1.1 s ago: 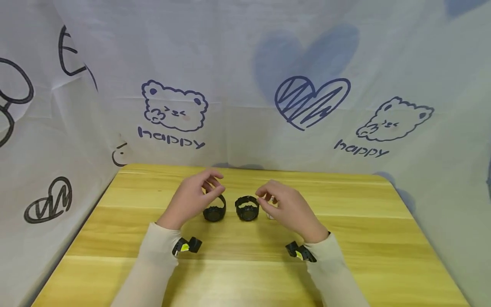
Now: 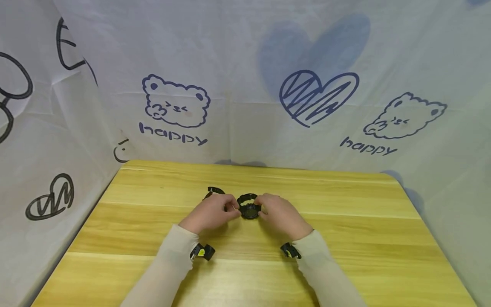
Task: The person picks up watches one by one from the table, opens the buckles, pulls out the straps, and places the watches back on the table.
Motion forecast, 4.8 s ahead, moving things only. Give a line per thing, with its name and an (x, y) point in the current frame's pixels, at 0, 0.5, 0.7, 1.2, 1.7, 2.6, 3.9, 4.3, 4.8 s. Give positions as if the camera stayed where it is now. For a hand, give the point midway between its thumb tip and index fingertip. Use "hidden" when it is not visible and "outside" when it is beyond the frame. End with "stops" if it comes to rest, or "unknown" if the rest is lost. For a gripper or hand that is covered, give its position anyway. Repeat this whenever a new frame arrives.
black watch with rugged case: (249, 206) (249, 207) (250, 207) (251, 210) (250, 204) (250, 189) (248, 201) (251, 199) (247, 201)
left hand: (238, 209) (238, 210) (239, 210) (239, 210) (239, 201) (240, 182) (241, 197) (248, 196) (248, 199)
right hand: (254, 206) (253, 204) (253, 205) (252, 209) (252, 205) (254, 197) stops

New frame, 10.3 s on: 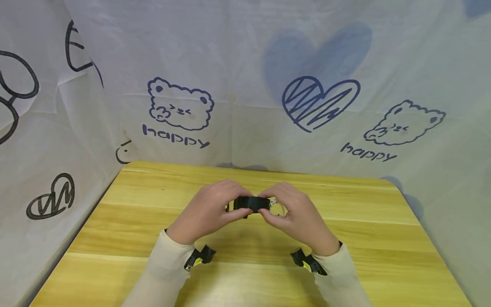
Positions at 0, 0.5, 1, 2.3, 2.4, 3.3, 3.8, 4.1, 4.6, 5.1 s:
black watch with rugged case: (251, 204) (251, 207) (251, 208) (251, 208) (250, 208) (248, 216) (247, 218) (247, 216) (245, 214) (247, 209)

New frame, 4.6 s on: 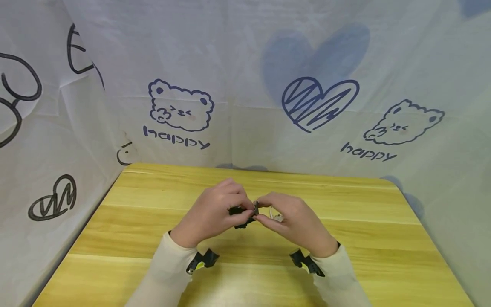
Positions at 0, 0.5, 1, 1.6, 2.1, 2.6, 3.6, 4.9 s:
black watch with rugged case: (245, 214) (248, 209) (249, 211) (252, 207) (250, 211) (251, 210) (254, 207) (254, 213)
left hand: (250, 208) (248, 203) (252, 205) (251, 197) (255, 197) (252, 200) (251, 202) (252, 207)
right hand: (253, 208) (256, 205) (257, 201) (258, 199) (255, 204) (255, 203) (259, 204) (255, 209)

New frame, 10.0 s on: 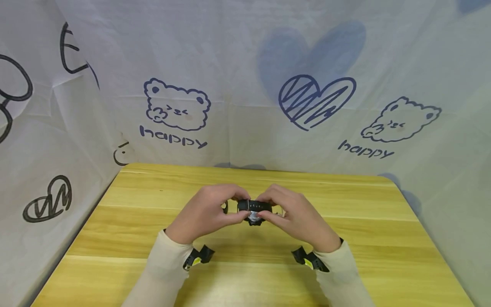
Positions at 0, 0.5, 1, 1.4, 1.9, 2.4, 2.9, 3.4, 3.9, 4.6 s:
left hand: (247, 205) (247, 204) (249, 202) (249, 204) (247, 205) (247, 204) (247, 203) (247, 203) (245, 201) (242, 188)
right hand: (255, 207) (255, 207) (253, 206) (253, 207) (253, 208) (253, 208) (254, 207) (254, 206) (255, 205) (260, 197)

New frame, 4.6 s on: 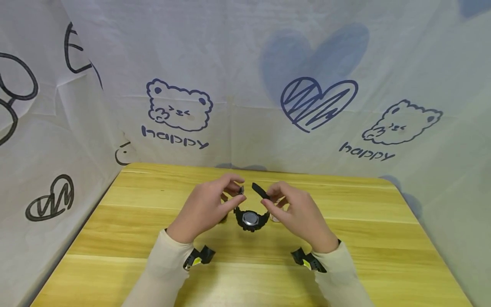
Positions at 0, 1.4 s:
right hand: (261, 198) (252, 192)

